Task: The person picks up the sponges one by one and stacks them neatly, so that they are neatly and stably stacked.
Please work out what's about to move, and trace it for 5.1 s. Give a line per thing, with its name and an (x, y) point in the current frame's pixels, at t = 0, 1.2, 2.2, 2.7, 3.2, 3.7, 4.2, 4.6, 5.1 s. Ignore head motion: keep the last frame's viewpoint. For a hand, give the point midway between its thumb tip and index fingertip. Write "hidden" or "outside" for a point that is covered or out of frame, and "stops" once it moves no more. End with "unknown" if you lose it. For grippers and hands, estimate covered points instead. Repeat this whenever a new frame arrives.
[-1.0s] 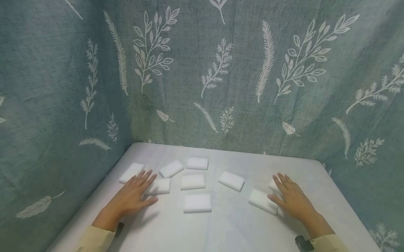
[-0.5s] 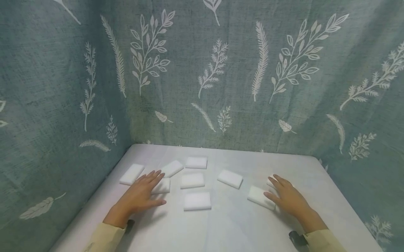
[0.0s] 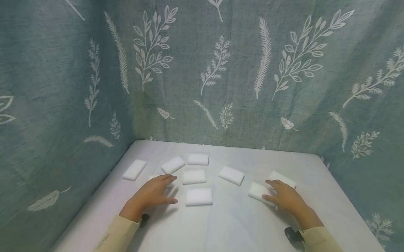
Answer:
white rectangular sponge: (199, 197) (196, 194) (194, 190) (199, 188) (207, 183) (208, 187) (213, 189) (215, 191) (218, 194)
white rectangular sponge: (261, 193) (262, 192) (247, 197) (234, 197) (222, 200) (221, 200) (219, 202) stops
left hand: (173, 188) (182, 193) (181, 191) (185, 189) (191, 183) (194, 186) (198, 189) (200, 190) (203, 192)
right hand: (259, 188) (263, 193) (249, 197) (236, 198) (225, 200) (222, 197) stops

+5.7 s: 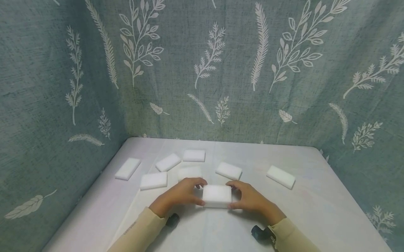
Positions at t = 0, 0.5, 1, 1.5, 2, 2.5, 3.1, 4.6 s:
right hand: (221, 194) (221, 196) (221, 196) (221, 195) (221, 196) (221, 197) (222, 195) (232, 174)

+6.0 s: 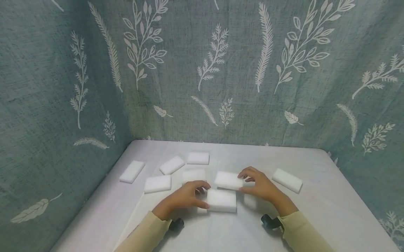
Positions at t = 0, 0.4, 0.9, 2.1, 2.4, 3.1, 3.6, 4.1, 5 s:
white rectangular sponge: (229, 181) (227, 187) (223, 191) stops
right hand: (233, 183) (231, 188) (229, 192) (227, 196) (223, 195) stops

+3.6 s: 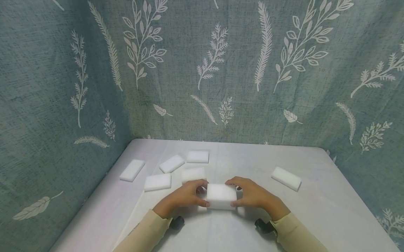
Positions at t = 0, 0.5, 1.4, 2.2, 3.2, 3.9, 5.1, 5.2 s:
white rectangular sponge: (287, 178) (287, 178) (287, 178) (287, 178) (282, 177) (284, 178) (271, 176) (267, 175)
right hand: (222, 193) (222, 192) (223, 192) (233, 187) (272, 178) (281, 181) (267, 176) (265, 176)

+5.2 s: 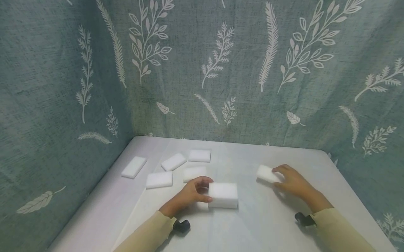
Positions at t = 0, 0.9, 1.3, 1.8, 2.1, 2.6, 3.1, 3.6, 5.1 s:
white rectangular sponge: (270, 176) (252, 176) (245, 177) (238, 179) (233, 181) (227, 185) (223, 187) stops
right hand: (267, 176) (248, 177) (241, 177) (235, 180) (231, 183) (225, 186) (221, 190) (221, 190) (223, 183)

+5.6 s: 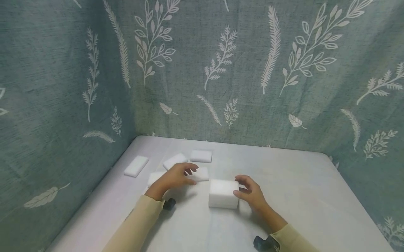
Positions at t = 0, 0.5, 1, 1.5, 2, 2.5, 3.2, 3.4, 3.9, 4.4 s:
white rectangular sponge: (197, 174) (197, 174) (198, 173) (197, 173) (197, 174) (198, 172) (205, 169) (206, 168) (213, 169) (221, 177)
left hand: (193, 175) (189, 170) (190, 171) (188, 172) (187, 173) (187, 171) (195, 169) (196, 168) (203, 169) (210, 177)

